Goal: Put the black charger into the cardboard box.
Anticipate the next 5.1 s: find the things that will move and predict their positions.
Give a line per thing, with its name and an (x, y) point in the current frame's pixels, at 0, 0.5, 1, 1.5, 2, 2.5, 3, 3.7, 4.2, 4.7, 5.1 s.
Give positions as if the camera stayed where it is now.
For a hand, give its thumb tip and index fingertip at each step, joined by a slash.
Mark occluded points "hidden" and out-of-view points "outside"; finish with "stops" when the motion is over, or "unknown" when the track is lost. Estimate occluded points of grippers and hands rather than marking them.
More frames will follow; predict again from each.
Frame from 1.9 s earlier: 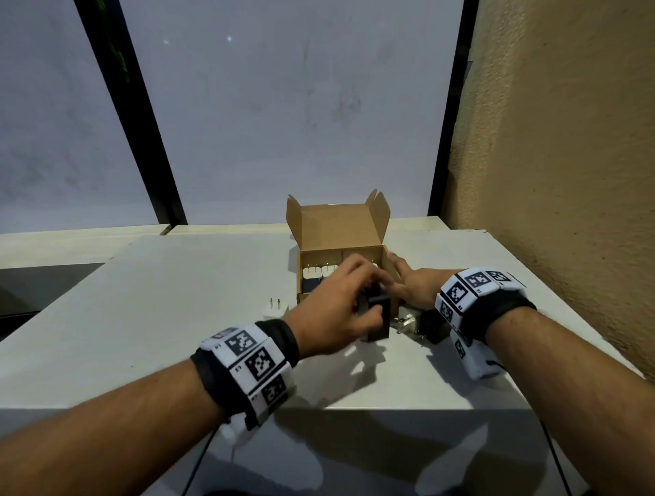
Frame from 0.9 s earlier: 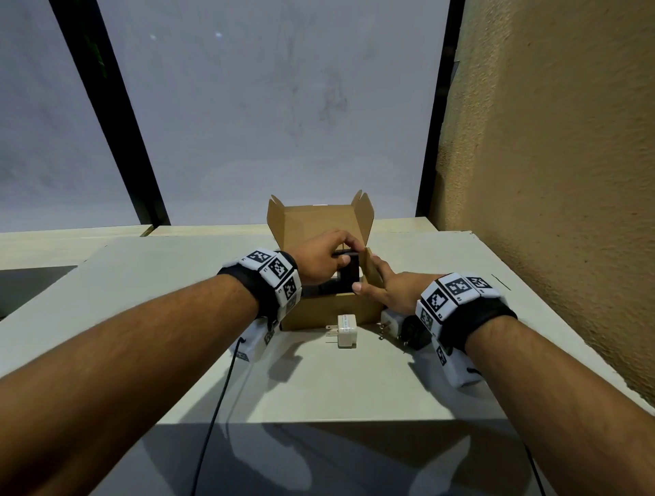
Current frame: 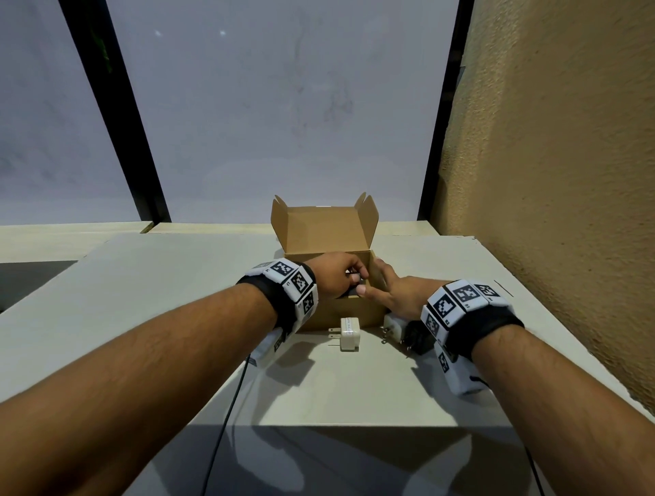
black charger: (418, 336) (418, 336) (418, 336) (418, 336) (421, 339) (360, 366) stops
left hand: (359, 280)/(365, 276) (358, 281)/(357, 274) (355, 284)/(350, 289) (387, 328)/(412, 317) (417, 373)/(436, 321) (361, 380)/(376, 349) (356, 289)/(365, 292) (355, 289)/(363, 296) (360, 293)/(368, 292) (365, 280)/(350, 276) (378, 262)/(355, 255)
right hand: (359, 286)/(378, 259) (357, 285)/(375, 257) (359, 285)/(375, 257) (372, 305)/(381, 267) (367, 286)/(378, 257) (367, 286)/(379, 256) (363, 288)/(377, 258) stops

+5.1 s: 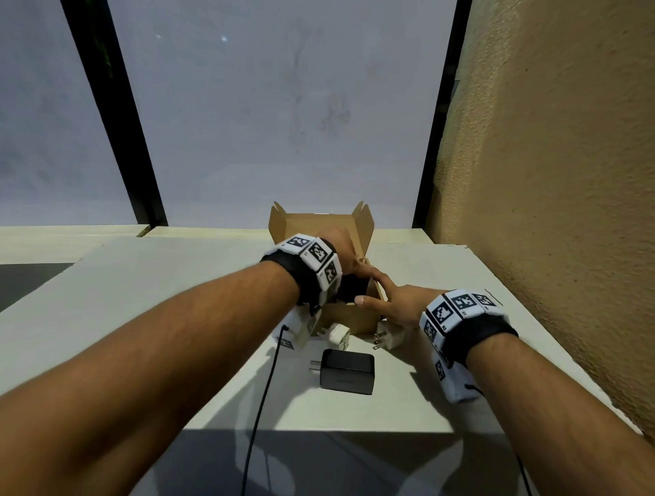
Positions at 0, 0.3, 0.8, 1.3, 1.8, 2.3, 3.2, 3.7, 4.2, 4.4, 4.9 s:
black charger: (353, 287) (351, 288) (362, 288) (357, 291) (355, 293) (342, 295) hidden hidden (345, 295) stops
black charger: (347, 371) (347, 371) (347, 371) (347, 371) (347, 371) (347, 371) (347, 371) (347, 371) (300, 383) (292, 373) (323, 321)
left hand: (371, 270)/(349, 263) (347, 280)/(356, 272) (358, 295)/(371, 279) (363, 284)/(367, 280) (360, 291)/(364, 285) (349, 281)/(353, 284) (354, 296)/(356, 294) (361, 349)/(369, 328) (293, 368)/(317, 354) (316, 411)/(307, 345) (343, 358)/(329, 304)

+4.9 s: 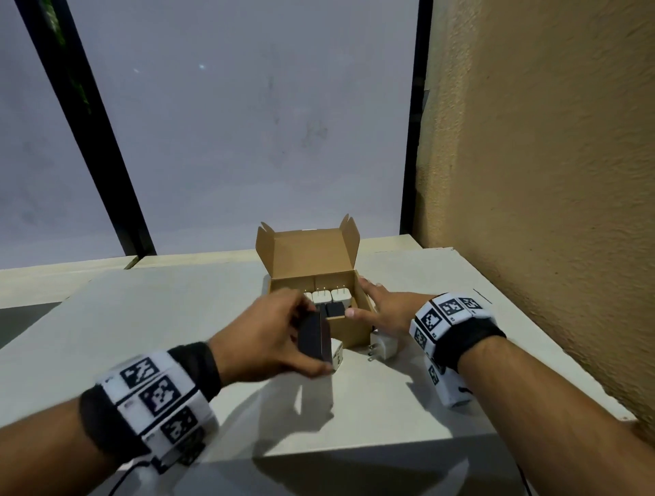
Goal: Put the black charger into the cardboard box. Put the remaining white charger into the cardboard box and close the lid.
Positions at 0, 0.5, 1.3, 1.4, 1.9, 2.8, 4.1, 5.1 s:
black charger: (314, 339) (341, 287) (352, 303) (346, 306) (353, 306) stops
white plug adapter: hidden hidden hidden hidden hidden (268, 280) (288, 276) (287, 281)
left hand: (335, 374)/(318, 321) (365, 302)/(339, 276) (355, 308)/(352, 302) (354, 306)/(349, 311) (263, 330)/(264, 291) (275, 269)/(288, 262) (298, 279)/(285, 268) (279, 282)/(297, 266)

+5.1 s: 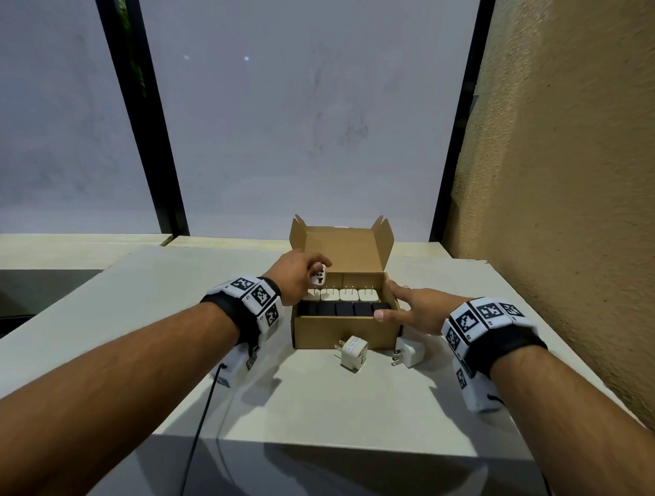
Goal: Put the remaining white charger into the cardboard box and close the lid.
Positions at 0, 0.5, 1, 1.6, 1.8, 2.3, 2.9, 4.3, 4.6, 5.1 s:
white plug adapter: (318, 275) (317, 288) (315, 290) (310, 291) stops
white plug adapter: (353, 353) (353, 353) (353, 353) (353, 353) (354, 353) (360, 338) (335, 287) (330, 292) stops
white plug adapter: (410, 351) (410, 351) (410, 351) (410, 351) (410, 351) (410, 351) (410, 351) (366, 367) (350, 325) (351, 269)
left hand: (309, 275)/(327, 261) (317, 273)/(324, 273) (314, 277)/(303, 286) (334, 285)/(347, 278) (353, 359)/(380, 334) (367, 346)/(380, 324) (326, 282)/(342, 276) (379, 382)/(380, 356) (355, 333)/(371, 323) (342, 280)/(368, 262)

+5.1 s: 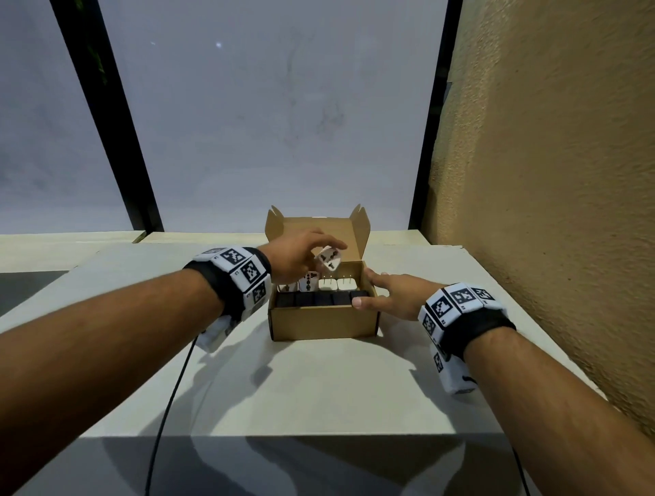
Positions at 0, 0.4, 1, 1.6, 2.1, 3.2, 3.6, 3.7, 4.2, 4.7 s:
white plug adapter: (327, 259) (325, 255) (333, 279) (328, 281) (328, 281) hidden hidden hidden hidden hidden
cardboard box: (322, 300) (322, 300) (322, 300) (322, 300) (324, 296) (325, 319) (322, 320) (322, 319) (324, 319) (323, 311)
left hand: (319, 270)/(344, 251) (344, 261)/(340, 251) (333, 275)/(348, 270) (295, 220)/(308, 210) (260, 271)/(273, 241) (255, 324)/(280, 319) (277, 336)/(269, 337) (274, 335)/(269, 333) (279, 349)/(267, 300) (279, 345)/(283, 296)
right hand: (353, 300)/(366, 268) (352, 301)/(366, 269) (354, 300)/(364, 267) (363, 229)/(379, 226) (377, 267)/(361, 226) (388, 307)/(364, 302) (368, 325)/(375, 321) (367, 329)/(376, 327) (365, 344)/(373, 298) (369, 346)/(367, 304)

